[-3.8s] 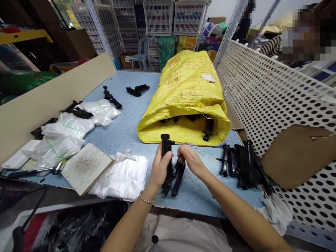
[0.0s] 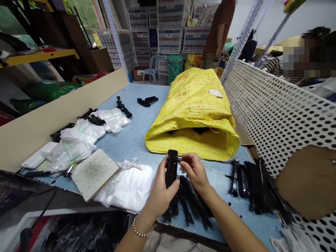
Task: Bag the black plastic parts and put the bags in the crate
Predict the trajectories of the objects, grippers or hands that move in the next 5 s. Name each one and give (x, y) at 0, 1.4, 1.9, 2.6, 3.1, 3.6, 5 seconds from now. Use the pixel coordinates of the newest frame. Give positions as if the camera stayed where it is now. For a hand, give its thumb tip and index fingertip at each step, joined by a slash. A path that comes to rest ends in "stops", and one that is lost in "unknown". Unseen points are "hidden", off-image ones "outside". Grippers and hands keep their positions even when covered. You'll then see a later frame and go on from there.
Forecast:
black plastic part: (172, 172) (160, 176) (156, 188) (161, 191) stops
black plastic part: hidden hidden hidden (195, 150) (175, 178) (168, 176) (152, 180)
left hand: (178, 181)/(169, 157) (169, 177)/(163, 156) (158, 181)/(157, 172) (166, 176)/(167, 170) (173, 168)/(172, 162) (168, 170)/(167, 163) (157, 170)/(152, 163)
right hand: (182, 163)/(181, 160) (174, 182)/(174, 183) (183, 156)/(182, 158) (197, 154)/(194, 146) (188, 172)/(185, 168) (179, 169)/(179, 172) (173, 195)/(174, 200)

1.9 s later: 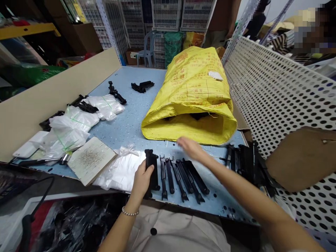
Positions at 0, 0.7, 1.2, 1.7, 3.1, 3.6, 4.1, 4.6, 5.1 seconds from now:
black plastic part: (195, 178) (195, 178) (195, 178) (195, 178) (195, 178) (201, 163) (206, 159) stops
black plastic part: (182, 178) (182, 178) (182, 178) (182, 178) (182, 178) (190, 162) (193, 161) stops
black plastic part: hidden (192, 135) (172, 161) (164, 159) (149, 163) (155, 166) (149, 175) (163, 157) (151, 153)
left hand: (154, 165)/(154, 157) (162, 160)/(164, 154) (169, 151)/(168, 146) (164, 153)/(163, 147) (153, 154)/(148, 148) (155, 153)/(155, 156) (139, 161)/(144, 160) (138, 173)/(137, 178) (138, 173)/(137, 177)
right hand: (179, 141)/(179, 143) (193, 138)/(191, 130) (184, 155)/(181, 152) (175, 152)/(176, 156) (170, 176)/(170, 180) (193, 159)/(187, 143) (169, 180)/(168, 159) (166, 173)/(165, 170) (155, 163)/(151, 165)

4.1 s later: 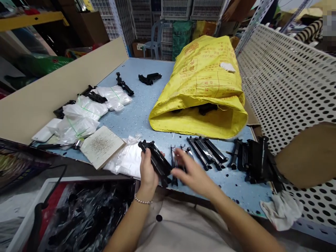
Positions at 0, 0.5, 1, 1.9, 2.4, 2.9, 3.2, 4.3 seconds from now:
black plastic part: (157, 162) (171, 147) (159, 143) (147, 161) (106, 216) hidden hidden hidden
clear plastic bag: hidden (139, 155) (142, 157) (146, 158) (108, 217) hidden hidden hidden
left hand: (148, 149)/(152, 149) (145, 161)/(144, 166) (145, 162)/(145, 165) (145, 180)/(156, 161) (105, 220)/(111, 207) (128, 205)/(125, 213) (157, 164)/(153, 166) (144, 165)/(150, 164)
right hand: (176, 168)/(175, 149) (174, 161)/(172, 159) (163, 152)/(159, 154) (153, 165)/(150, 172) (154, 177)/(148, 166) (159, 160)/(152, 155) (163, 154)/(157, 152) (167, 161)/(162, 162)

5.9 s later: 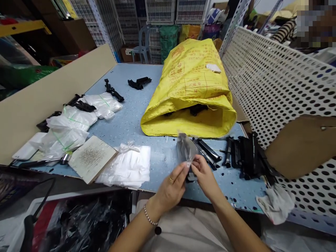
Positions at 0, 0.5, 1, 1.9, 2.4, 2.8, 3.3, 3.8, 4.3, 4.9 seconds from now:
black plastic part: hidden (187, 161) (181, 164) (165, 159) (146, 146) (144, 145) (140, 164) (107, 217) hidden hidden
clear plastic bag: hidden hidden hidden (137, 165) (137, 166) (136, 166) (142, 162) (108, 215) hidden hidden
clear plastic bag: hidden hidden hidden hidden hidden hidden (160, 156) (160, 156) (157, 155) (168, 157)
right hand: (187, 166)/(188, 160) (193, 167)/(193, 161) (192, 169)/(189, 165) (172, 165)/(169, 163) (153, 157)/(153, 157) (150, 156)/(150, 154) (150, 175)/(150, 176) (155, 181)/(151, 169) (150, 171)/(144, 166) (187, 174)/(181, 175)

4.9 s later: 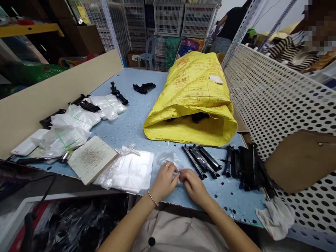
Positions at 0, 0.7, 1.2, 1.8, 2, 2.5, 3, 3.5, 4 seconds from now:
black plastic part: (196, 161) (196, 161) (196, 161) (197, 159) (201, 163) (209, 182) (198, 181) (197, 179) (197, 168)
clear plastic bag: (169, 162) (175, 162) (175, 155) (181, 165) (183, 165) (210, 155) (201, 154) (192, 149) (181, 163)
left hand: (176, 176)/(176, 173) (177, 165)/(176, 164) (173, 158)/(171, 162) (169, 165)/(175, 162) (173, 164)/(177, 155) (188, 167)/(185, 151) (182, 169)/(181, 150) (173, 164)/(173, 147) (166, 165)/(167, 151)
right hand: (187, 181)/(181, 182) (176, 164)/(174, 161) (175, 162)/(176, 164) (205, 165)/(200, 158) (209, 166)/(207, 163) (207, 186)/(198, 186) (201, 188)/(192, 189) (198, 183)/(190, 184) (196, 173)/(192, 173)

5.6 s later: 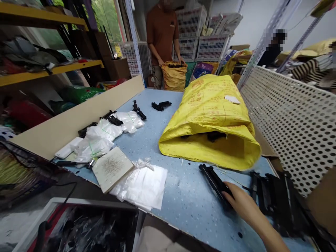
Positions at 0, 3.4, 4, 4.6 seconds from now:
black plastic part: (215, 184) hidden hidden (177, 168)

